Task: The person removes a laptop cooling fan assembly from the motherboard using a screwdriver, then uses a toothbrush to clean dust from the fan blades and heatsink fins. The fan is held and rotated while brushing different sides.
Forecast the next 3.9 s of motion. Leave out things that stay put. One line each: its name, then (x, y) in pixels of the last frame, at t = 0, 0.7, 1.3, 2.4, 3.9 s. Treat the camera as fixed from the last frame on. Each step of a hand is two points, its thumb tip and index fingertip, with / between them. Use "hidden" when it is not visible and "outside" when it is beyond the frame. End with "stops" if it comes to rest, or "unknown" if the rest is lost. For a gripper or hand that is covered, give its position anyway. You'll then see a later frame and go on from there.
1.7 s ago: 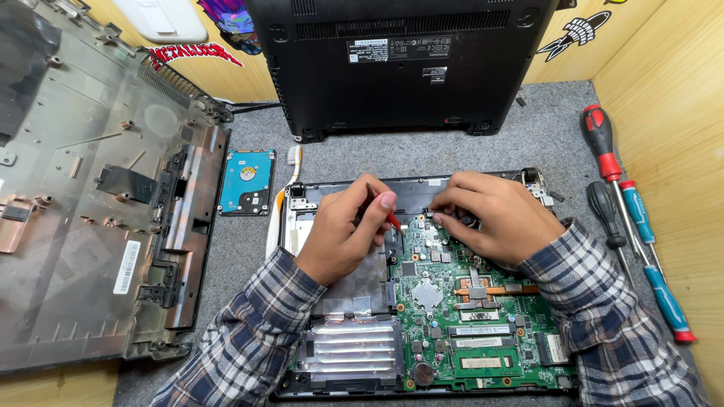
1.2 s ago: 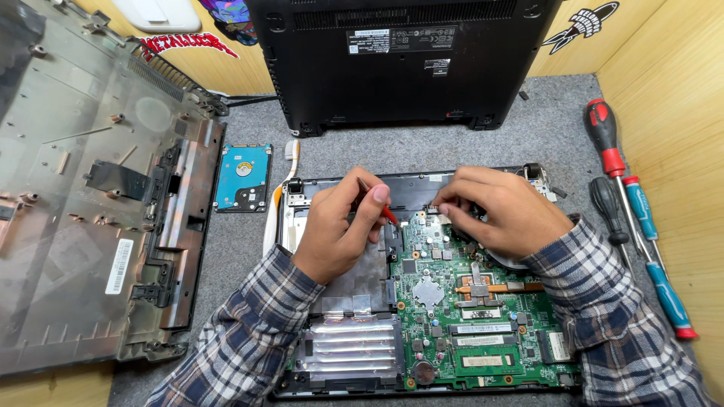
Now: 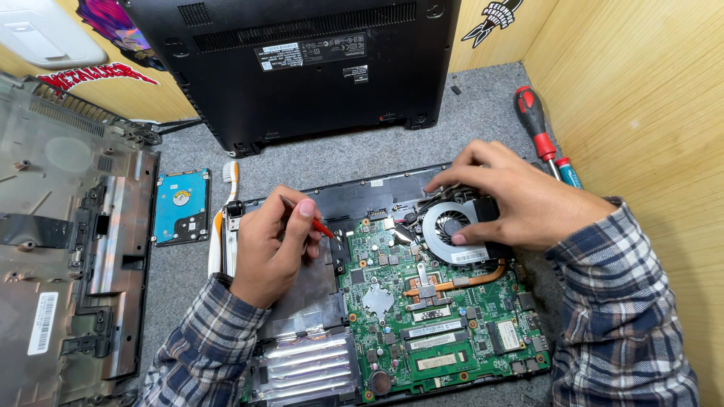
right hand: (454, 243)/(427, 191) (456, 238)/(449, 208) (456, 232)/(449, 206) (457, 208)/(450, 204) (496, 245)/(495, 208)

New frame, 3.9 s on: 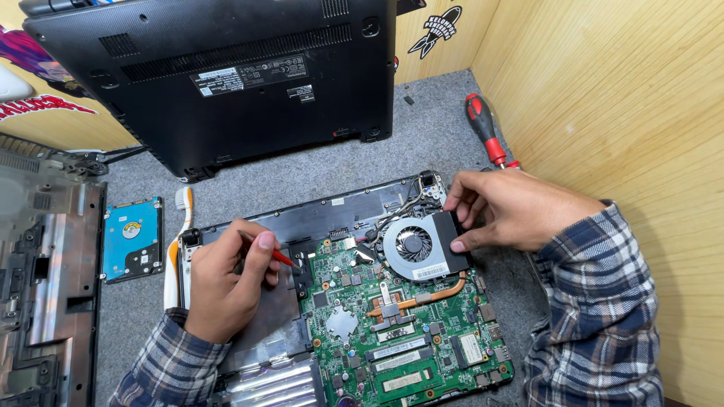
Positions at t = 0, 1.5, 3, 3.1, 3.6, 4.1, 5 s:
small red precision screwdriver: (276, 253) (344, 298) (369, 268) (368, 267) (371, 274) (370, 271) (379, 269)
left hand: (267, 237)/(274, 251) (340, 285)/(349, 292) (373, 277)/(378, 274) (375, 276)/(376, 279) (375, 282)/(380, 284) (382, 281)/(377, 284) (380, 278)/(386, 267)
right hand: (456, 254)/(453, 217) (441, 223)/(424, 221) (384, 277)/(382, 270) (385, 281)/(387, 278) (380, 286)/(386, 282) (375, 296)/(390, 285) (376, 285)/(384, 284)

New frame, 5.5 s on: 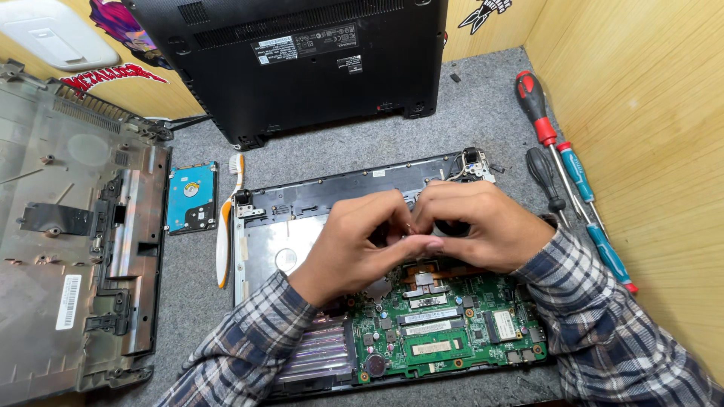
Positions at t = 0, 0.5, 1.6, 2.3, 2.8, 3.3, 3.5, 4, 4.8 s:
small red precision screwdriver: (408, 230) (424, 229) (416, 235) (417, 235) (419, 230) (414, 228) (414, 230) (415, 233) (408, 254)
left hand: (433, 239)/(409, 233) (434, 234)/(436, 230) (438, 248)/(421, 232) (424, 239)/(413, 238) (424, 239)/(417, 230) (420, 236)/(414, 230) (425, 238)/(410, 234) (424, 239)/(411, 238) (414, 265)/(405, 266)
right hand: (413, 242)/(423, 243) (417, 245)/(431, 247) (415, 246)/(427, 250) (421, 253)/(427, 254) (419, 248)/(422, 244) (418, 249)/(417, 240) (420, 250)/(416, 244) (421, 254)/(415, 245) (417, 280)/(410, 286)

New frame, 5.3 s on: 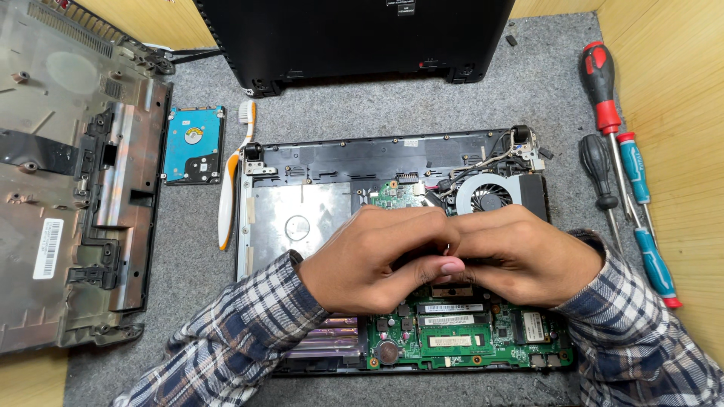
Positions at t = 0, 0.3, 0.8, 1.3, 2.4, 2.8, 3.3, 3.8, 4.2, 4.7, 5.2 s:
small red precision screwdriver: (447, 250) (449, 259) (449, 263) (449, 269) hidden hidden (443, 266) (436, 268) (438, 266) (434, 270) (430, 272)
left hand: (455, 264)/(447, 259) (459, 274)/(447, 266) (476, 298)/(439, 276) (452, 283)/(454, 280) (462, 288)/(458, 277) (460, 292)/(461, 273) (457, 280)/(449, 273) (468, 287)/(424, 271) (463, 287)/(425, 270) (462, 294)/(421, 274) (467, 306)/(426, 275)
right hand: (451, 271)/(442, 274) (453, 278)/(441, 276) (459, 288)/(442, 290) (453, 280)/(443, 279) (453, 282)/(439, 285) (448, 288)/(448, 279) (447, 285)/(445, 282) (453, 290)/(428, 267) (446, 290)/(424, 268) (475, 270)/(447, 231) (460, 284)/(442, 251)

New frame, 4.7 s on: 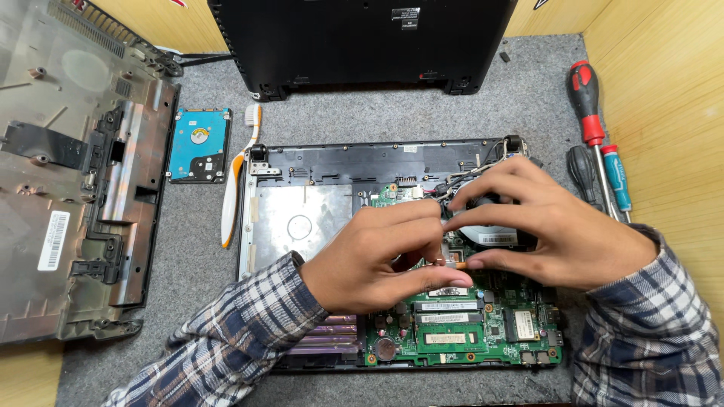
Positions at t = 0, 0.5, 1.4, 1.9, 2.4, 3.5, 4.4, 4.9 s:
small red precision screwdriver: (438, 262) (433, 266) (437, 261) (439, 259) (485, 251) hidden hidden (502, 273)
left hand: (465, 284)/(426, 267) (469, 297)/(429, 269) (466, 286)/(461, 265) (463, 271)/(454, 273) (490, 261)/(495, 257) (539, 287)/(505, 294) (529, 286)/(527, 278) (524, 285)/(517, 278)
right hand: (474, 267)/(448, 230) (460, 280)/(443, 249) (455, 276)/(441, 280) (457, 267)/(437, 281) (485, 276)/(470, 273) (505, 284)/(518, 292) (496, 276)/(496, 288) (501, 282)/(500, 292)

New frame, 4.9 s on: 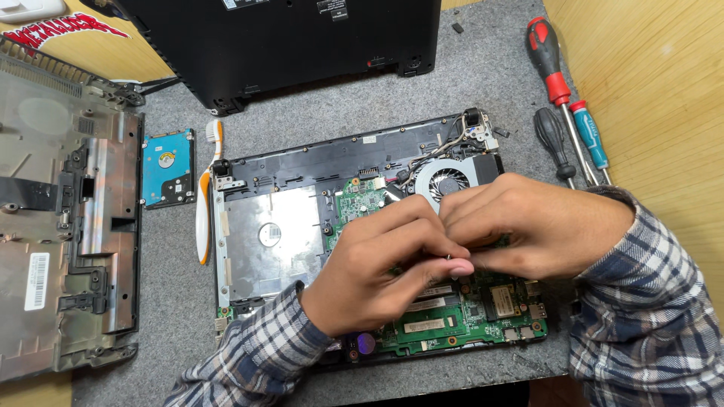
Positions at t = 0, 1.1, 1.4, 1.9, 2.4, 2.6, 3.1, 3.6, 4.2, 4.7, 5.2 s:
small red precision screwdriver: (449, 257) (441, 256) (438, 256) (430, 249) (438, 251) (443, 247) (440, 247) (424, 239) (380, 210) (370, 199) (376, 201)
left hand: (464, 267)/(461, 260) (467, 276)/(444, 266) (461, 274)/(448, 265) (456, 257)/(430, 257) (468, 266)/(436, 258) (454, 255)/(454, 255) (456, 257)/(446, 257) (444, 248)/(439, 244) (408, 212)/(404, 213) (396, 202)/(392, 203) (388, 192)/(385, 203)
right hand: (451, 266)/(456, 275) (449, 257)/(442, 268) (448, 272)/(456, 268) (443, 269)/(446, 261) (447, 262)/(444, 260) (454, 259)/(456, 263) (448, 263)/(454, 263) (457, 266)/(438, 243) (467, 253)/(443, 199) (469, 249)/(449, 214) (472, 249)/(454, 211)

